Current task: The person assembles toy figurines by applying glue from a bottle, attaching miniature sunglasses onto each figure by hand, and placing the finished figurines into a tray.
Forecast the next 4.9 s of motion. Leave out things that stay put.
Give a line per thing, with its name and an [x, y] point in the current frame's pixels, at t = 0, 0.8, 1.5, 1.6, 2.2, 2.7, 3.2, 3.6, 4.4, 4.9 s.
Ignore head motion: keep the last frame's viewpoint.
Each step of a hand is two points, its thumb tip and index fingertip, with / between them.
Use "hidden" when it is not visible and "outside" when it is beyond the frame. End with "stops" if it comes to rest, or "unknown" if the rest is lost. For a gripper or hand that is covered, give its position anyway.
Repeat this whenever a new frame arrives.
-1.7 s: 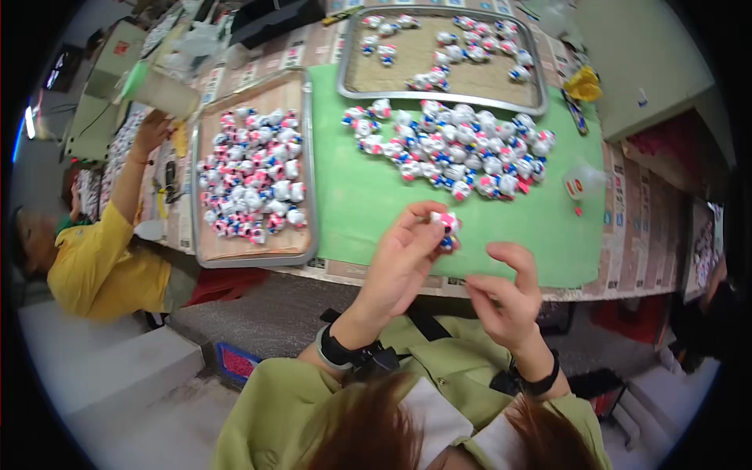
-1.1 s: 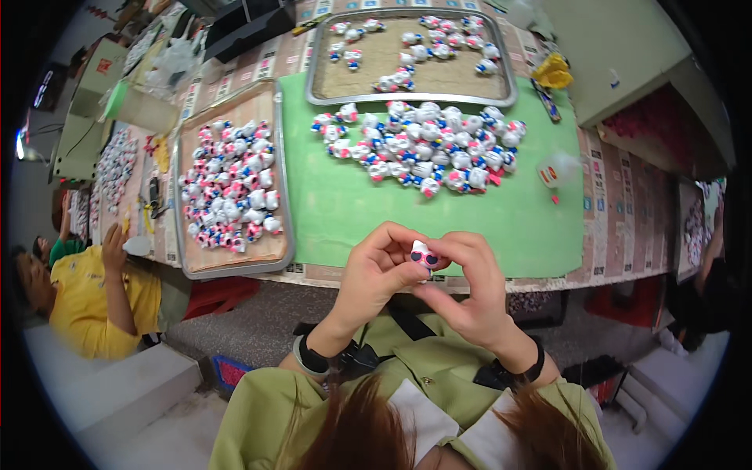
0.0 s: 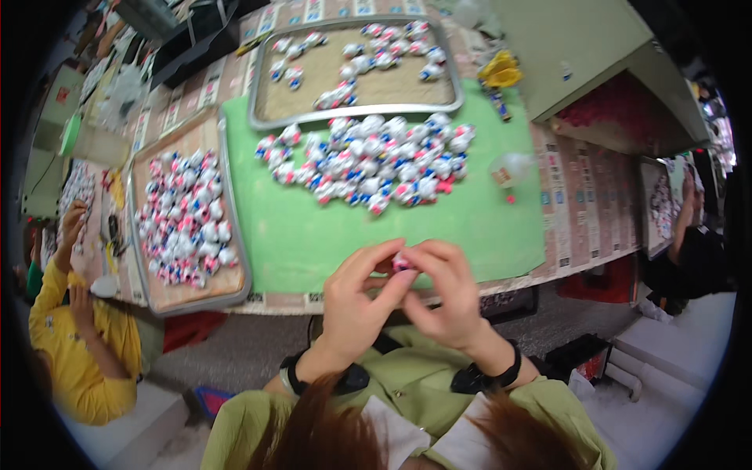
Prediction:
white cat figurine: [402, 263] [413, 254] [440, 249] [443, 248] [467, 250] [484, 259] [501, 256] [499, 266] [435, 256] [397, 262]
miniature pink sunglasses: [401, 266] [412, 253] [436, 250] [439, 253] [450, 245] [470, 253] [483, 123] [497, 112] [518, 98] [518, 98]
left hand: [404, 272]/[397, 240] [404, 263]/[406, 239] [416, 270]/[414, 258] [424, 265]/[424, 255] [446, 255]/[447, 247] [470, 253]/[475, 251] [484, 115]/[477, 119] [505, 75]/[505, 73] [432, 271]/[428, 237] [393, 275]/[395, 238]
right hand: [409, 286]/[409, 247] [414, 266]/[416, 238] [429, 264]/[441, 235] [434, 260]/[448, 234] [455, 265]/[472, 243] [484, 273]/[484, 246] [501, 272]/[499, 244] [502, 277]/[499, 255] [452, 267]/[448, 246] [498, 176]/[514, 151]

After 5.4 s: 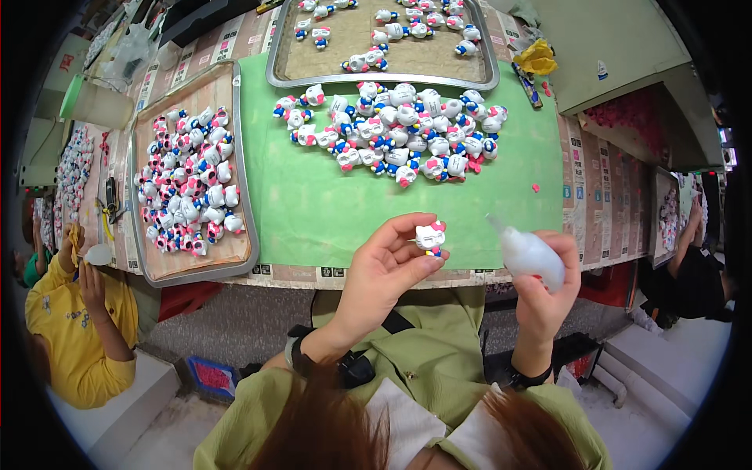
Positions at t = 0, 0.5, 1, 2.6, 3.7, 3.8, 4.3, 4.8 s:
white cat figurine: [431, 239] [427, 241] [428, 243] [420, 232] [437, 244] [436, 244] [445, 250] [446, 259]
miniature pink sunglasses: hidden hidden hidden [480, 177] [441, 245] [438, 245] [450, 259] [449, 268]
translucent glue bottle: [529, 257] [519, 285] [519, 288] [539, 148] stops
left hand: [436, 260]/[432, 216] [433, 265]/[426, 220] [433, 267]/[430, 222] [423, 247]/[420, 210] [442, 265]/[441, 226] [440, 263]/[439, 223] [435, 264]/[443, 229] [433, 271]/[445, 240]
right hand: [512, 276]/[540, 242] [492, 309]/[540, 269] [491, 310]/[536, 271] [490, 179]/[492, 171] [462, 258]/[452, 237] [460, 260]/[449, 238] [461, 263]/[458, 235] [458, 273]/[459, 250]

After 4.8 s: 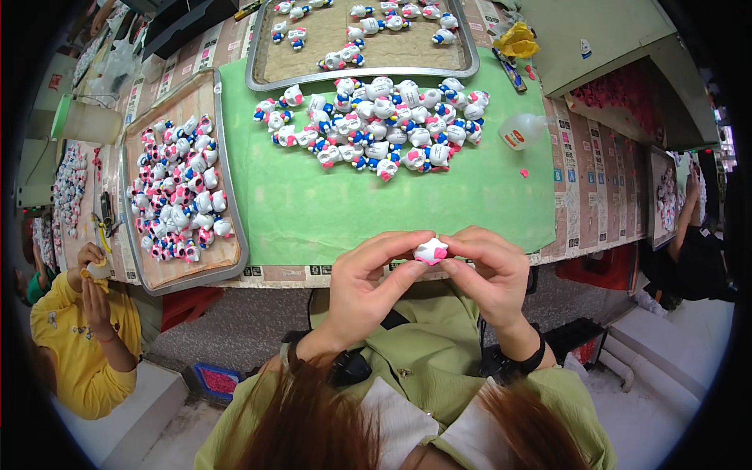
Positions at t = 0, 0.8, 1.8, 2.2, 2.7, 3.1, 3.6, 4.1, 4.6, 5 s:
white cat figurine: [431, 251] [443, 267] [433, 247] [436, 248] [425, 234] [426, 234] [427, 236] [432, 243] stops
miniature pink sunglasses: [435, 261] [444, 276] hidden hidden [427, 241] [419, 229] [427, 242] [434, 252] stops
left hand: [418, 265]/[428, 232] [431, 279]/[436, 250] [440, 269]/[432, 224] [437, 265]/[439, 231] [416, 243]/[422, 209] [410, 233]/[428, 206] [416, 244]/[430, 215] [426, 258]/[432, 225] [424, 259]/[431, 224] [421, 259]/[429, 232]
right hand: [445, 265]/[443, 242] [443, 275]/[451, 253] [448, 254]/[431, 225] [448, 254]/[434, 231] [427, 260]/[434, 217] [429, 248]/[433, 216] [433, 251]/[437, 220] [442, 260]/[441, 228] [445, 259]/[446, 228] [446, 265]/[443, 235]

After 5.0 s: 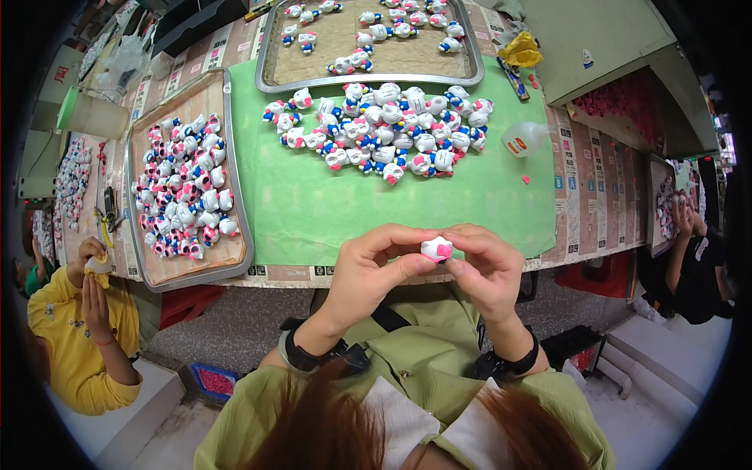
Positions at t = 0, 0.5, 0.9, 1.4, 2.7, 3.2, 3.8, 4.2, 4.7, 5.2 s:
miniature pink sunglasses: [441, 258] [440, 254] [439, 252] [439, 251] [426, 236] hidden hidden hidden hidden hidden
translucent glue bottle: [525, 139] [525, 139] [525, 139] [525, 139] [525, 139] [525, 139] [547, 121] [541, 105] [531, 97] [537, 94]
left hand: [425, 261]/[434, 234] [427, 253]/[433, 232] [426, 250]/[432, 230] [427, 252]/[431, 230] [411, 236]/[421, 224] [194, 201]/[185, 183] [518, 44]/[510, 40] [506, 34]/[500, 37] [512, 37]/[512, 37] [514, 43]/[514, 44]
right hand: [450, 267]/[447, 237] [450, 261]/[448, 236] [447, 258]/[446, 232] [447, 258]/[445, 230] [424, 262]/[430, 218] [504, 209]/[516, 186] [533, 115]/[527, 111] [527, 103]/[522, 98] [518, 90]/[511, 94] [526, 85]/[514, 88]

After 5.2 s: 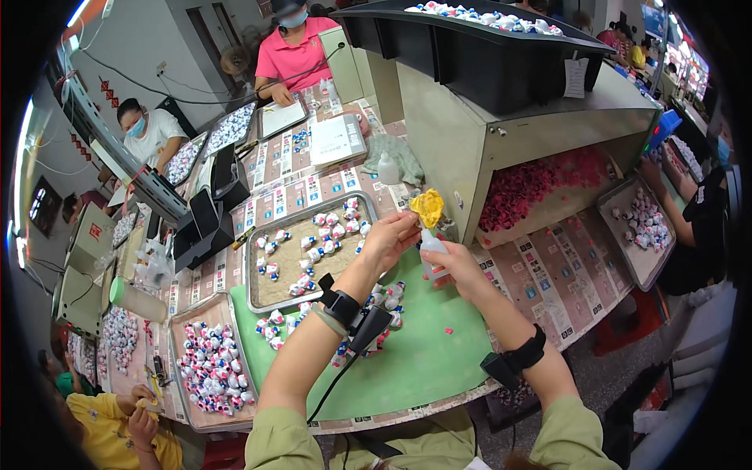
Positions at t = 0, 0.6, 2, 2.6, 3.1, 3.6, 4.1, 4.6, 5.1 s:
white cat figurine: hidden hidden [336, 339] [357, 391] [359, 392] [359, 393] [358, 394] [341, 386] [337, 388]
translucent glue bottle: [434, 255] [448, 264] [429, 364] [383, 402] [376, 410] [380, 411] [382, 408] [429, 347] [415, 309]
crumpled yellow cloth: [428, 208] [421, 190] [413, 225] stops
left hand: [412, 214]/[415, 213] [416, 203]/[416, 202] [339, 344]/[338, 329] [352, 404]/[351, 378] [352, 405]/[355, 382] [356, 406]/[354, 381] [354, 406]/[355, 382] [341, 397]/[338, 374] [337, 398]/[335, 377]
right hand: [425, 252]/[423, 255] [441, 258]/[437, 259] [426, 370]/[427, 347] [396, 414]/[414, 384] [389, 426]/[417, 391] [393, 425]/[417, 394] [394, 422]/[420, 392] [434, 349]/[452, 331] [391, 351]/[389, 345]

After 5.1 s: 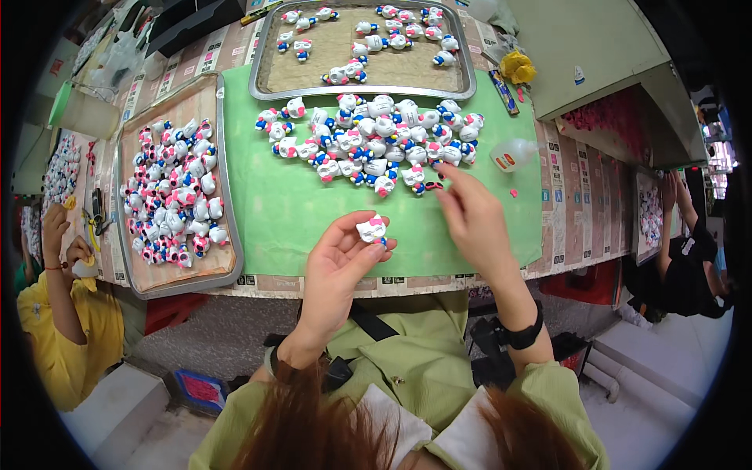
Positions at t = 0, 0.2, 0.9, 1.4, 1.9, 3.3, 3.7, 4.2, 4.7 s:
white cat figurine: [372, 231] [380, 232] [405, 235] [417, 242] [423, 244] [421, 256] [429, 247] [418, 246] [423, 252]
miniature pink sunglasses: [434, 186] [450, 210] [459, 199] [441, 235] [425, 249] [425, 263] [434, 255] [419, 252] [425, 259]
left hand: [378, 247]/[373, 213] [382, 244]/[378, 213] [404, 248]/[404, 216] [416, 255]/[416, 225] [419, 260]/[419, 225] [415, 269]/[418, 244] [416, 259]/[426, 227] [411, 255]/[419, 229] [419, 265]/[424, 233]
right hand: [451, 196]/[450, 187] [458, 203]/[452, 195] [467, 211]/[468, 205] [463, 242]/[456, 230] [447, 264]/[432, 246] [435, 268]/[431, 248] [428, 269]/[441, 229] [425, 262]/[435, 234] [438, 269]/[437, 237]

